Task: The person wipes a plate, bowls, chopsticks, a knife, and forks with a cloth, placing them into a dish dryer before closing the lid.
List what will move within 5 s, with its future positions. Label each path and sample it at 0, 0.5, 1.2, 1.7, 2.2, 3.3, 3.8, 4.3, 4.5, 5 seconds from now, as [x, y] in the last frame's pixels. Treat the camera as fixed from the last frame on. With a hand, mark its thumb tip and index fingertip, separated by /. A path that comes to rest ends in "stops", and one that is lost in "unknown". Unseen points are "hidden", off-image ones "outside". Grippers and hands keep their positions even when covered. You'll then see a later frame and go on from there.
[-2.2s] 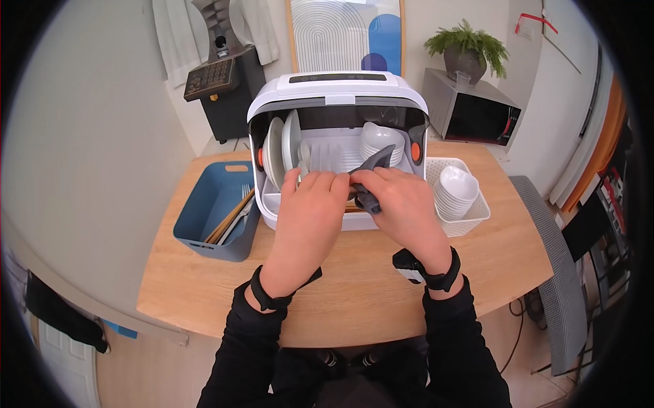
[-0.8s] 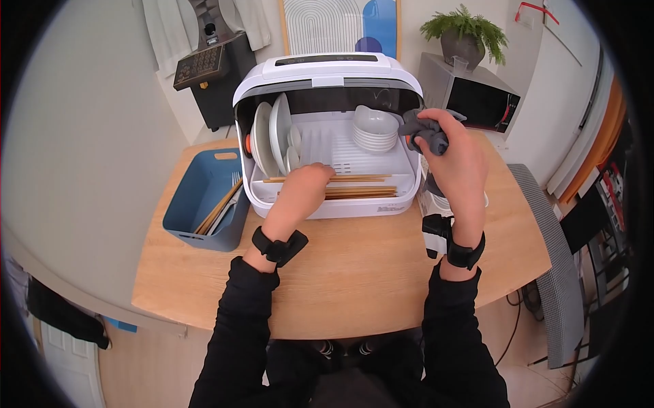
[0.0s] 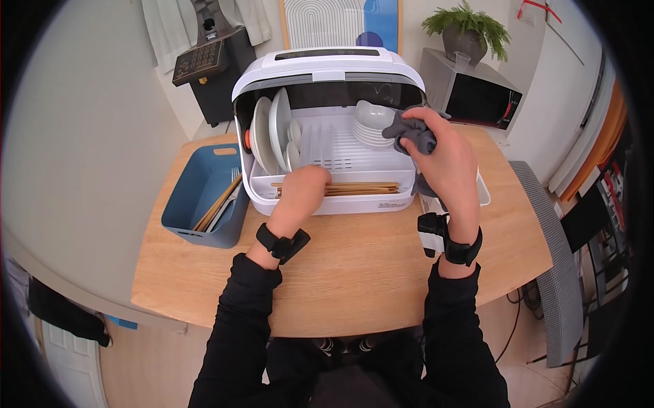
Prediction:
gray cloth: [412, 135] [411, 135] [409, 136] [403, 138] [401, 140] [392, 137] [358, 156] [366, 157] [400, 144] [364, 179]
pair of wooden chopsticks: hidden hidden hidden [224, 198] [223, 196] [283, 170] [312, 176] [299, 177] [293, 177] [311, 166]
left hand: [324, 187]/[325, 183] [297, 185]/[297, 186] [217, 205]/[215, 198] [219, 205]/[214, 199] [219, 204]/[212, 198] [292, 169]/[305, 158] [332, 175]/[329, 168] [307, 180]/[307, 173] [292, 182]/[292, 175] [326, 176]/[332, 170]
right hand: [407, 142]/[410, 117] [407, 143]/[410, 118] [405, 144]/[405, 119] [399, 146]/[399, 121] [397, 147]/[398, 123] [380, 152]/[386, 117] [360, 174]/[339, 154] [365, 168]/[351, 155] [395, 149]/[389, 133] [345, 190]/[341, 149]

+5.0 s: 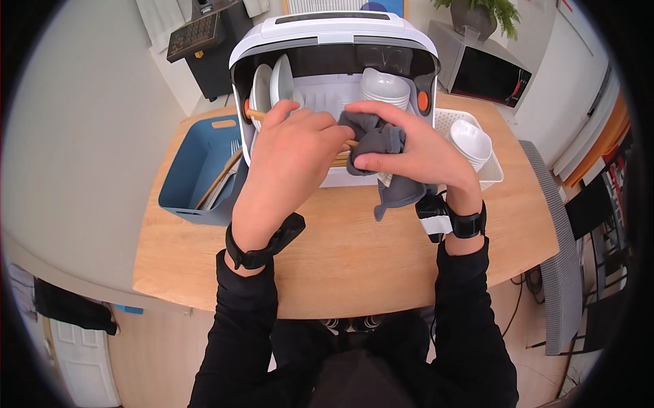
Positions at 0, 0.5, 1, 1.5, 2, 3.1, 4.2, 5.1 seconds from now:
gray cloth: [378, 148] [390, 162] [391, 150] [385, 153] [426, 134] [375, 124] [362, 136] [435, 128]
pair of wooden chopsticks: [319, 134] [346, 130] [352, 108] [338, 99] [322, 98] [377, 90] [340, 137] [324, 127]
left hand: [335, 145]/[342, 138] [335, 119]/[321, 99] [342, 101]/[321, 86] [355, 108]/[354, 102] [338, 99]/[335, 96] [354, 135]/[350, 133] [340, 146]/[323, 153] [284, 127]/[279, 121]
right hand: [358, 160]/[352, 115] [369, 162]/[368, 138] [370, 143]/[368, 119] [361, 154]/[353, 118] [412, 133]/[408, 106] [365, 103]/[368, 72] [369, 145]/[343, 131] [427, 134]/[425, 110]

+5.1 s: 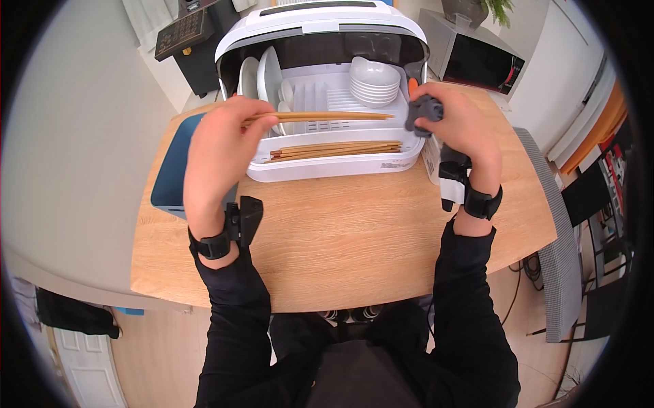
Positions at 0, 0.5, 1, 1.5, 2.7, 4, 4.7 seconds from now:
gray cloth: [426, 114] [437, 106] [431, 107] [421, 108] [408, 114] [401, 121] [353, 138]
pair of wooden chopsticks: [312, 116] [342, 131] [336, 146] hidden hidden hidden hidden
single wooden chopstick: [211, 175] [211, 175] [211, 175] [211, 175] [208, 172] [187, 121] [237, 126]
left hand: [270, 118]/[265, 113] [320, 129]/[318, 126] [307, 152]/[301, 149] [304, 151]/[299, 147] [210, 187]/[205, 176] [178, 136]/[183, 130] [331, 145]/[328, 142]
right hand: [418, 121]/[415, 97] [428, 108]/[430, 82] [420, 111]/[421, 85] [412, 115]/[410, 87] [401, 123]/[397, 93] [395, 129]/[388, 98] [343, 153]/[334, 115]

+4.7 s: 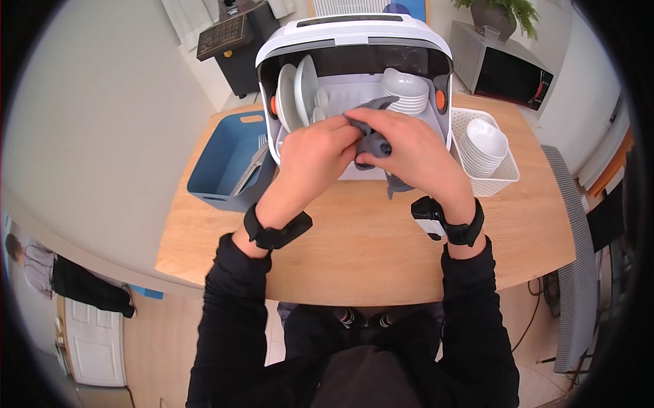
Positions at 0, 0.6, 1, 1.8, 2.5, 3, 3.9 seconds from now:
gray cloth: [374, 139] [419, 130] [393, 124] [380, 137] [384, 151] [380, 143] [378, 116]
single wooden chopstick: [274, 123] [334, 136] [320, 98] [349, 133] [356, 141] [355, 132] [388, 82]
left hand: [356, 145]/[353, 142] [316, 134]/[314, 130] [332, 120]/[330, 121] [348, 134]/[346, 130] [360, 144]/[360, 141] [352, 135]/[357, 127] [362, 128]/[358, 118]
right hand: [365, 152]/[357, 118] [417, 137]/[411, 117] [384, 131]/[382, 98] [381, 143]/[369, 132] [377, 157]/[375, 136] [369, 146]/[370, 128] [378, 88]/[372, 85]

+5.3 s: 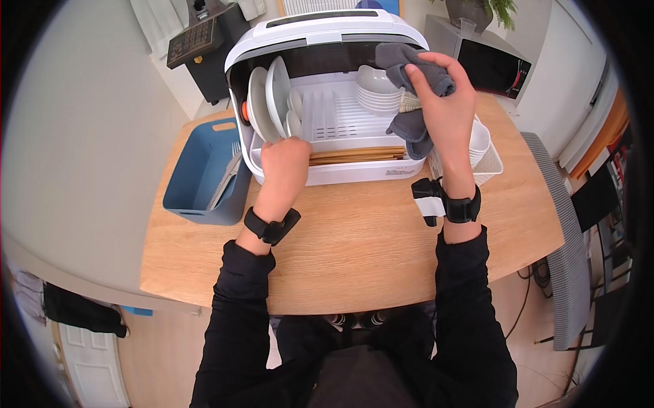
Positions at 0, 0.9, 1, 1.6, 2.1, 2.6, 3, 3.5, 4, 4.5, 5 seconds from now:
gray cloth: [414, 90] [391, 93] [392, 93] [382, 98] [379, 101] [382, 92] [347, 135] [351, 129] [367, 119] [414, 89] [345, 138]
metal table knife: [225, 181] [225, 181] [225, 181] [200, 169] [194, 166] [309, 144] [323, 138] [316, 134] [312, 124] [282, 125] [302, 109]
left hand: [300, 155]/[304, 153] [216, 187]/[216, 181] [219, 187]/[220, 183] [202, 174]/[200, 171] [190, 170]/[194, 169] [299, 150]/[297, 141] [318, 139]/[319, 136] [301, 137]/[298, 134] [279, 135]/[276, 130] [255, 131]/[255, 127] [299, 120]/[316, 112]
right hand: [410, 68]/[420, 57] [389, 72]/[393, 59] [390, 73]/[394, 60] [378, 80]/[381, 65] [376, 81]/[378, 65] [368, 91]/[380, 50] [338, 148]/[335, 132] [352, 136]/[340, 129] [364, 125]/[356, 113] [393, 88]/[402, 57] [320, 136]/[325, 115]

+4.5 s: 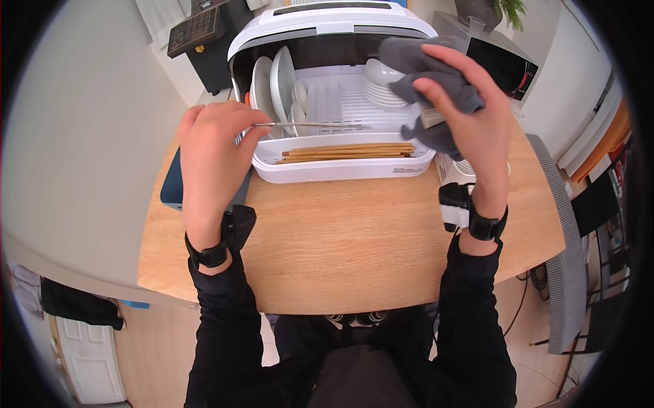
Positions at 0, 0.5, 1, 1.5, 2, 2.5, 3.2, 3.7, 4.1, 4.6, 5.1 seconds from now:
gray cloth: [434, 90] [357, 137] [360, 122] [356, 127] [355, 136] [410, 108] [357, 122] [350, 144] [345, 144] [381, 124] [444, 98]
metal table knife: [296, 124] [316, 105] [364, 86] [365, 91] [364, 101] [336, 97] [374, 87] [331, 113] [288, 103] [252, 96] [321, 101]
left hand: [260, 126]/[260, 122] [309, 116]/[328, 108] [344, 144]/[348, 137] [335, 142]/[334, 133] [325, 140]/[331, 131] [297, 112]/[309, 108] [335, 132]/[328, 129] [331, 125]/[323, 107] [285, 100]/[279, 94] [240, 85]/[230, 80] [323, 100]/[311, 96]
right hand: [413, 87]/[423, 55] [331, 134]/[337, 111] [354, 95]/[363, 85] [356, 98]/[361, 90] [358, 100]/[360, 91] [428, 66]/[423, 59] [352, 99]/[365, 69] [325, 145]/[330, 106] [327, 148]/[326, 117] [369, 128]/[369, 95] [450, 76]/[459, 50]

